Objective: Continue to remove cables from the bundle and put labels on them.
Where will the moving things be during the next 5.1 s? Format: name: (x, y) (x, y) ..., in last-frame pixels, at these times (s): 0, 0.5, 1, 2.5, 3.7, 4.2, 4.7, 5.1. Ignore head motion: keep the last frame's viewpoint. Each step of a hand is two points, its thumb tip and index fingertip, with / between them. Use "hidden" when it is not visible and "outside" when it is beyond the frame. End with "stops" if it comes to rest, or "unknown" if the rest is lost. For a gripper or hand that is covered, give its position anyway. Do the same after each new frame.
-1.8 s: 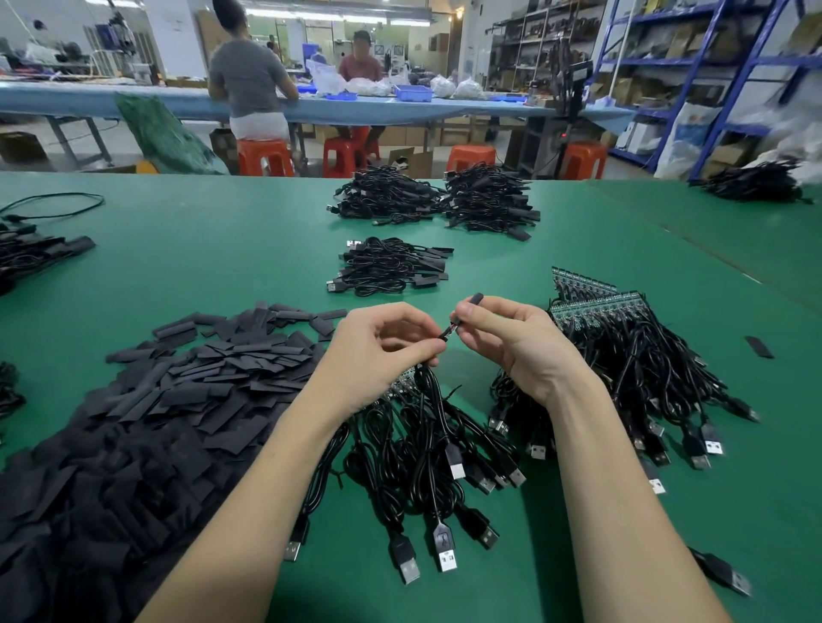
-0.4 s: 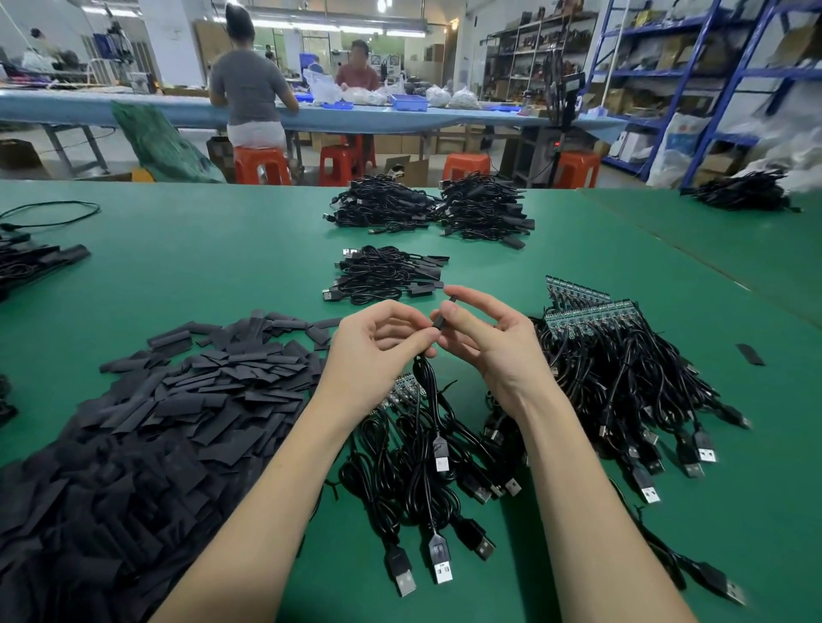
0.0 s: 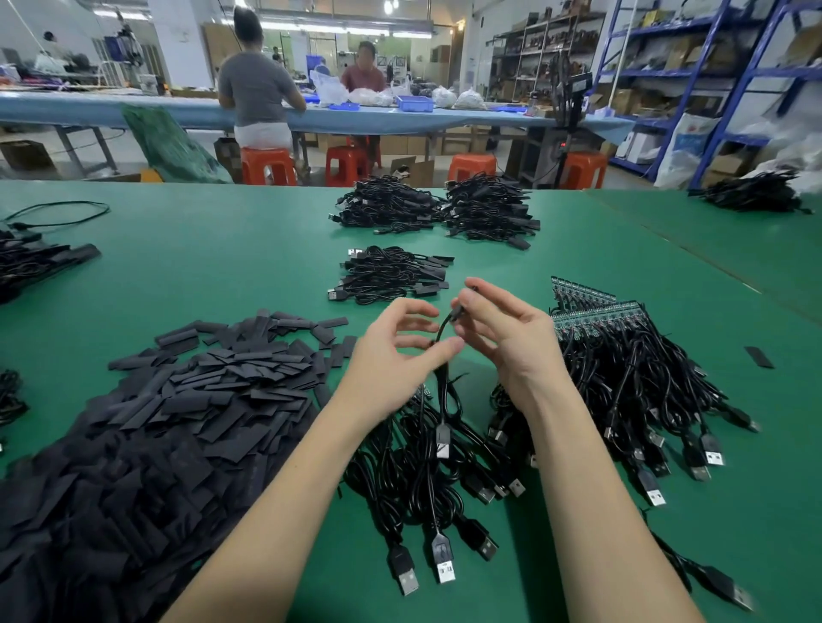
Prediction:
bundle of black USB cables on a circuit board strip: (408, 460) (408, 460) (408, 460) (398, 456) (404, 482) stops
black USB cable with small circuit board: (443, 379) (407, 267) (395, 268) hidden hidden hidden hidden hidden
flat black label sleeve: (460, 306) (457, 263) (443, 260) (443, 260) hidden hidden hidden hidden
black USB cable with small circuit board: hidden hidden hidden (433, 463) (442, 413) (435, 420) (428, 429) (418, 442)
left hand: (459, 342)/(440, 319) (404, 288)/(397, 278) (390, 298)/(383, 283) (421, 359)/(416, 354) (429, 366)/(435, 340) unknown
right hand: (461, 298)/(463, 284) (479, 292)/(480, 291) (426, 357)/(437, 364) (413, 346)/(439, 354) (345, 330)/(349, 330) (318, 371)/(330, 364) (432, 297)/(455, 292) (469, 290)/(465, 281)

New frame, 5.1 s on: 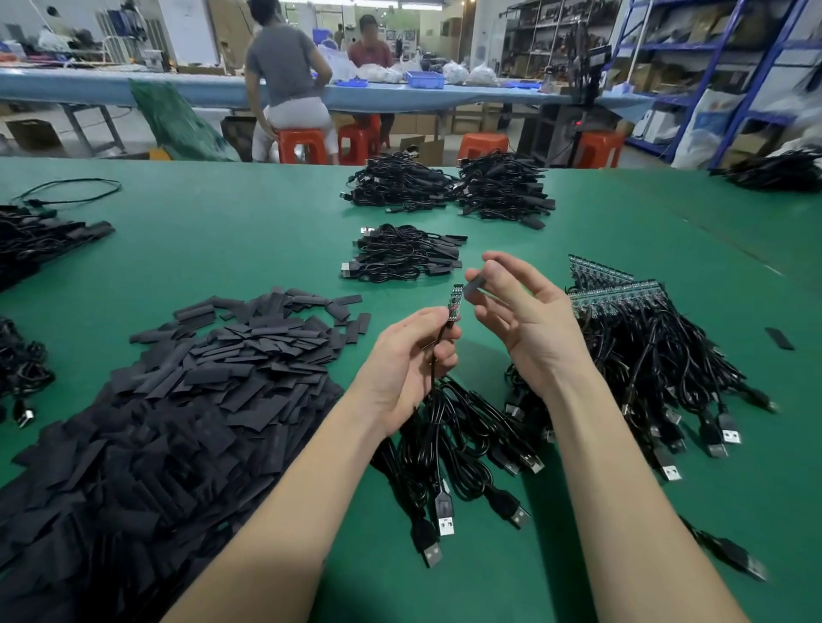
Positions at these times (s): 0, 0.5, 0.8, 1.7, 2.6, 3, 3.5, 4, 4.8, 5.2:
black USB cable with small circuit board: (434, 414) (434, 417) (433, 416) (431, 417) (419, 418) (418, 410) (418, 392) (419, 392) stops
flat black label sleeve: (477, 283) (493, 278) (491, 286) (491, 279) (480, 310) (463, 299) (476, 290) (476, 290) (468, 293) (462, 289)
left hand: (450, 313)/(460, 318) (453, 315)/(464, 323) (452, 317)/(463, 325) (453, 318)/(463, 324) (439, 341)/(445, 350) (437, 317)/(446, 326) (440, 325)/(438, 313) (446, 319)/(444, 305) (452, 321)/(452, 315) (449, 314)/(440, 307)
right hand: (489, 263)/(484, 254) (479, 280)/(478, 270) (479, 279)/(473, 272) (485, 279)/(477, 270) (469, 318)/(459, 299) (455, 302)/(444, 287) (471, 289)/(466, 287) (470, 291)/(460, 287) (462, 295)/(453, 297) (452, 293)/(443, 294)

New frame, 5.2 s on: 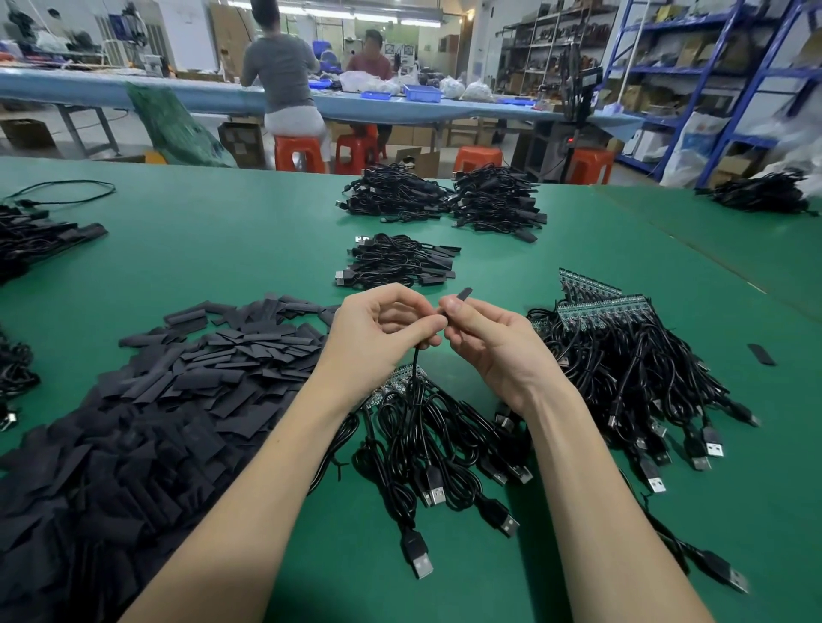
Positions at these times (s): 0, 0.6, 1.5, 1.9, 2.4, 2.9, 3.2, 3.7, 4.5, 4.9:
black USB cable with small circuit board: (416, 405) (419, 403) (415, 350) (427, 257) (405, 269) (402, 279) (402, 279) (402, 279) hidden hidden
flat black label sleeve: (456, 301) (452, 300) (483, 259) (468, 256) (441, 281) (455, 285) stops
left hand: (443, 325)/(433, 317) (441, 320)/(433, 317) (444, 329)/(425, 312) (410, 262)/(411, 250) (380, 287)/(389, 286) (404, 295)/(405, 284) (413, 339)/(402, 340) (432, 350)/(425, 346) stops
right hand: (446, 304)/(437, 305) (448, 294)/(452, 278) (518, 262)/(518, 265) (472, 296)/(472, 294) (454, 309)/(452, 306) (440, 323)/(436, 325) (419, 379)/(427, 369) (423, 325)/(425, 338) (425, 327)/(418, 336) (424, 329)/(414, 335)

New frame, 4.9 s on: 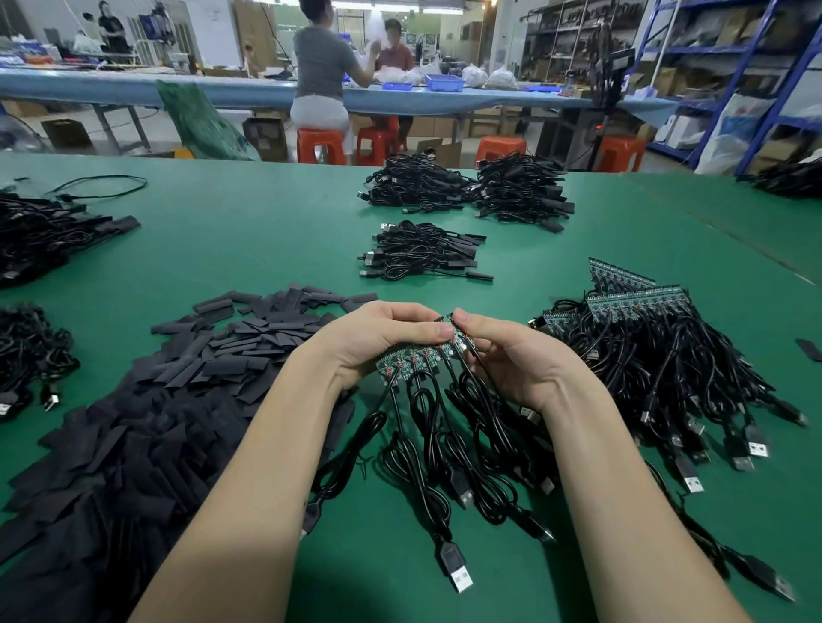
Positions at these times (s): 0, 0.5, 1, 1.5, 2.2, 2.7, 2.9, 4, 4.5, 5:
bundle of black USB cables on a circuit board strip: (434, 429) (431, 428) (426, 442) (449, 448) stops
black USB cable with small circuit board: (501, 411) (499, 411) (513, 380) (500, 380) (490, 377) (483, 361) (478, 390) (475, 384) (477, 389) (476, 393)
flat black label sleeve: hidden hidden hidden hidden hidden (329, 309) (401, 287) (512, 279) (518, 276) (519, 286)
left hand: (454, 340)/(452, 335) (448, 341)/(445, 335) (447, 352)/(429, 341) (488, 314)/(492, 309) (465, 318)/(479, 315) (463, 318)/(478, 312) (462, 331)/(468, 332) (460, 313)/(460, 311) (469, 319)/(477, 312) (471, 325)/(481, 318)
right hand: (448, 319)/(437, 325) (441, 319)/(441, 327) (487, 272)/(487, 283) (470, 259)/(473, 275) (337, 338)/(308, 339) (340, 293)/(328, 292) (421, 280)/(406, 275) (504, 284)/(504, 270) (507, 282)/(511, 270) (512, 299)/(510, 280)

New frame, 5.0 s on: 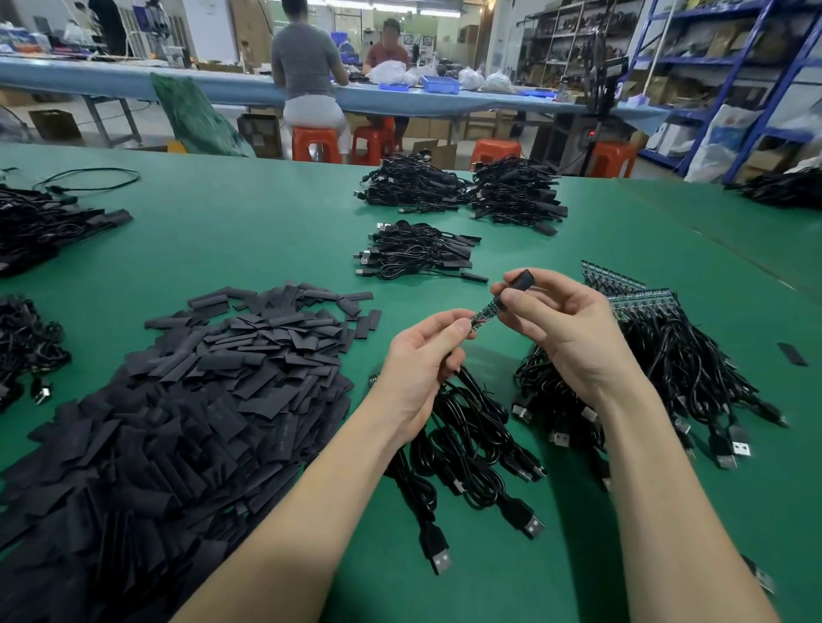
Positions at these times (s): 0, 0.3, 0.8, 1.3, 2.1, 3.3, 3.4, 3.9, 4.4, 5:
black USB cable with small circuit board: (473, 390) (473, 392) (472, 391) (481, 391) (482, 397) (482, 354) (496, 334) (457, 291) (427, 266) (420, 265)
flat black label sleeve: (516, 286) (515, 297) (511, 303) (506, 299) (487, 299) (505, 268) (517, 255) (523, 253) (466, 265) (463, 264)
left hand: (468, 324)/(478, 317) (463, 322)/(479, 321) (460, 324)/(463, 324) (472, 329)/(472, 318) (474, 330)/(468, 319) (490, 341)/(468, 317) (498, 344)/(472, 317) (460, 300)/(445, 290) (396, 269)/(407, 267) (418, 291)/(413, 281)
right hand: (509, 298)/(507, 280) (507, 310)/(504, 294) (501, 313)/(504, 298) (499, 299)/(496, 295) (481, 302)/(480, 283) (499, 264)/(511, 248) (511, 248)/(524, 232) (555, 251)/(566, 255) (494, 294)/(492, 292) (437, 360)/(447, 360)

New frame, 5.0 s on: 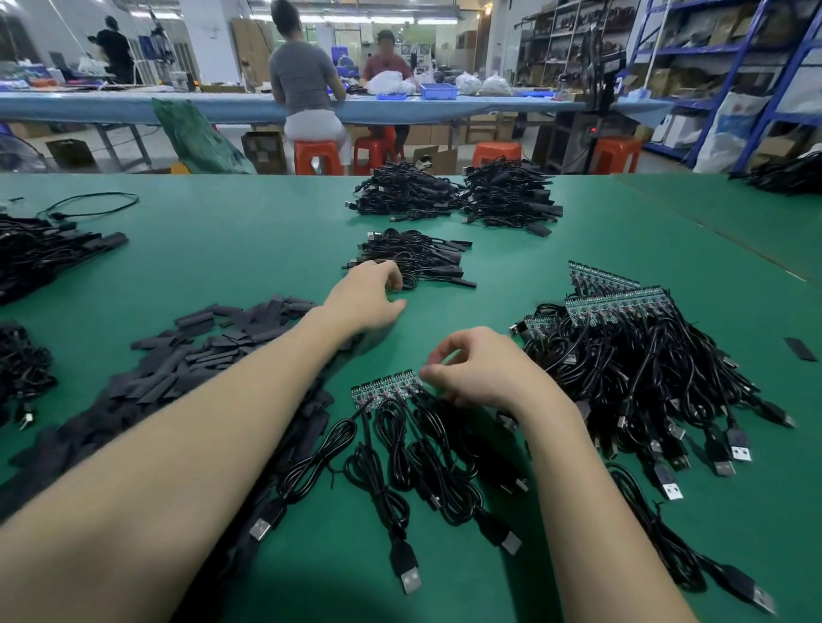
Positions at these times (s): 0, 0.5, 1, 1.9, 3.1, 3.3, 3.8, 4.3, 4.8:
bundle of black USB cables on a circuit board strip: (408, 456) (403, 451) (401, 441) (401, 444) (415, 474) stops
black USB cable with small circuit board: hidden hidden (457, 429) (451, 413) (457, 383) (456, 382) (451, 379) (448, 376) (443, 382)
flat black label sleeve: hidden hidden hidden hidden hidden hidden hidden (408, 300) (458, 326)
left hand: (402, 301)/(397, 290) (396, 381)/(395, 371) (418, 354)/(417, 346) (414, 346)/(417, 335) (458, 336)/(452, 332) unknown
right hand: (417, 371)/(428, 370) (408, 372)/(421, 374) (415, 343)/(417, 342) (413, 340)/(409, 344) (429, 278)/(432, 273) (341, 308)/(331, 307) (315, 338)/(300, 338) (423, 286)/(430, 297) (461, 309)/(458, 318)

